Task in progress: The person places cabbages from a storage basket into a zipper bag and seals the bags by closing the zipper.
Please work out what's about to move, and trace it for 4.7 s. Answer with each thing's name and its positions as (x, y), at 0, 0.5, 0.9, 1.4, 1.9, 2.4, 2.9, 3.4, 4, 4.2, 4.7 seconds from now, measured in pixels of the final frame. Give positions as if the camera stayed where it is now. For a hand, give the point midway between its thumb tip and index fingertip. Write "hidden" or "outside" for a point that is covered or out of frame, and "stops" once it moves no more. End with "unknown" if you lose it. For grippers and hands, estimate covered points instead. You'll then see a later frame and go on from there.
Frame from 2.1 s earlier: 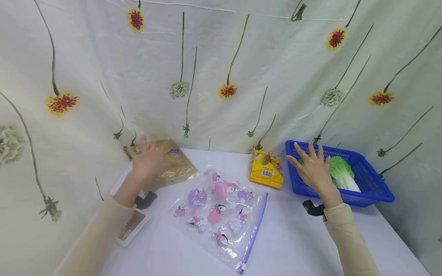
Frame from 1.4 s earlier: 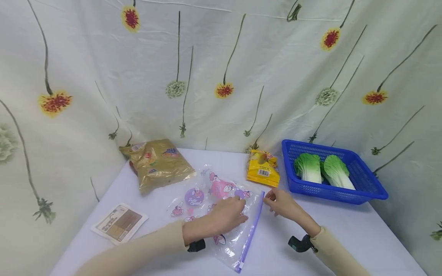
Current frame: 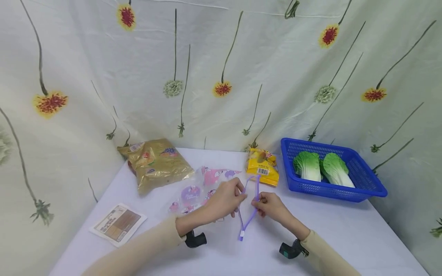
clear printed zipper bag with purple zip: (213, 201) (218, 201) (212, 197) (213, 198) (212, 198) (211, 198) (211, 198) (211, 196) (212, 192) (211, 192) (209, 189)
green and white cabbage: (308, 166) (308, 166) (308, 166) (308, 166) (308, 166) (307, 166) (312, 160) (322, 150) (303, 150) (284, 158) (255, 178)
left hand: (237, 194) (220, 178) (231, 189) (234, 193) (234, 196) (233, 196) (233, 195) (233, 189) (231, 180) (230, 178) (226, 172)
right hand: (245, 204) (246, 204) (254, 196) (297, 165) (303, 166) (300, 174) (305, 167) (318, 153) (290, 159) (270, 167) (244, 182)

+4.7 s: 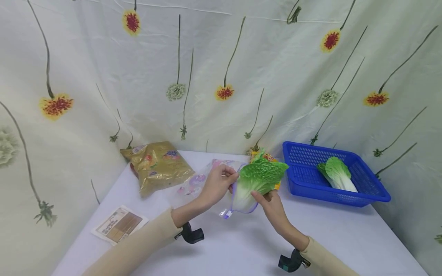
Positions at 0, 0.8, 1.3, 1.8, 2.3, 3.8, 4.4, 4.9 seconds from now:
clear printed zipper bag with purple zip: (211, 192) (211, 199) (212, 203) (216, 205) (222, 208) (221, 209) (230, 180) (224, 172)
green and white cabbage: (257, 181) (248, 202) (246, 204) (245, 203) (244, 207) (228, 201) (226, 195) (218, 190)
left hand: (228, 175) (235, 185) (236, 189) (236, 188) (236, 187) (228, 234) (203, 170) (190, 153)
right hand: (246, 185) (236, 203) (236, 203) (238, 201) (237, 204) (258, 187) (264, 155) (252, 146)

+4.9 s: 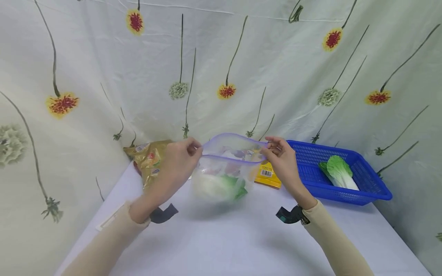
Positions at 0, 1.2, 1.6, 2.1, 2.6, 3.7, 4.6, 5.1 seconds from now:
clear printed zipper bag with purple zip: (227, 170) (229, 202) (229, 204) (228, 204) (228, 204) (232, 201) (227, 202) (226, 203)
green and white cabbage: (221, 187) (214, 192) (214, 193) (213, 193) (213, 193) (217, 214) (220, 213) (221, 214)
green and white cabbage: (340, 172) (340, 172) (340, 172) (340, 172) (338, 170) (328, 146) (283, 176) (272, 187)
left hand: (193, 150) (238, 195) (239, 200) (236, 201) (235, 200) (231, 183) (232, 176) (235, 177)
right hand: (254, 144) (296, 166) (329, 167) (334, 178) (335, 180) (318, 151) (264, 187) (252, 195)

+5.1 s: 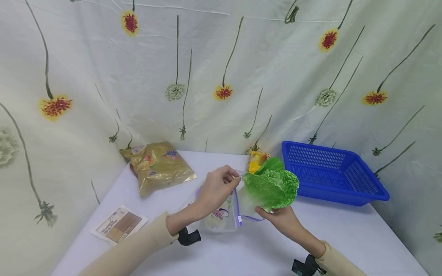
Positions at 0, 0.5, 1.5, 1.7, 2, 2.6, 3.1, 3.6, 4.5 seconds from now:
green and white cabbage: (218, 217) (214, 221) (215, 209) (214, 208) (215, 209) (217, 213) (214, 210) (213, 205) (215, 205)
green and white cabbage: (267, 189) (257, 202) (251, 205) (249, 204) (248, 211) (244, 202) (243, 204) stops
left hand: (231, 178) (234, 184) (236, 195) (236, 192) (245, 199) (236, 186) (233, 197) (224, 243) (227, 243)
right hand: (249, 197) (244, 207) (240, 202) (239, 203) (239, 204) (245, 201) (257, 190) (259, 190) (261, 189)

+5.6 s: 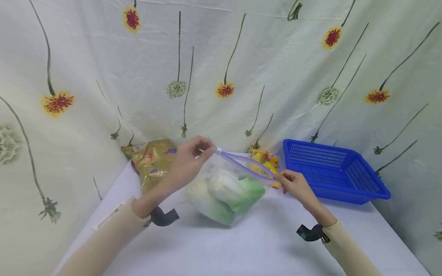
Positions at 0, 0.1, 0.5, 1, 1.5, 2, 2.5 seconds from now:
clear printed zipper bag with purple zip: (227, 188) (227, 187) (231, 191) (231, 195) (224, 184) (223, 178) (221, 174)
green and white cabbage: (210, 202) (210, 202) (215, 205) (217, 208) (208, 200) (205, 196) (204, 180)
green and white cabbage: (236, 189) (237, 189) (241, 193) (242, 197) (235, 189) (231, 182) (230, 177)
left hand: (206, 149) (209, 149) (226, 153) (231, 158) (198, 139) (185, 134) (188, 150)
right hand: (266, 176) (265, 173) (243, 158) (235, 162) (249, 171) (264, 171) (261, 170)

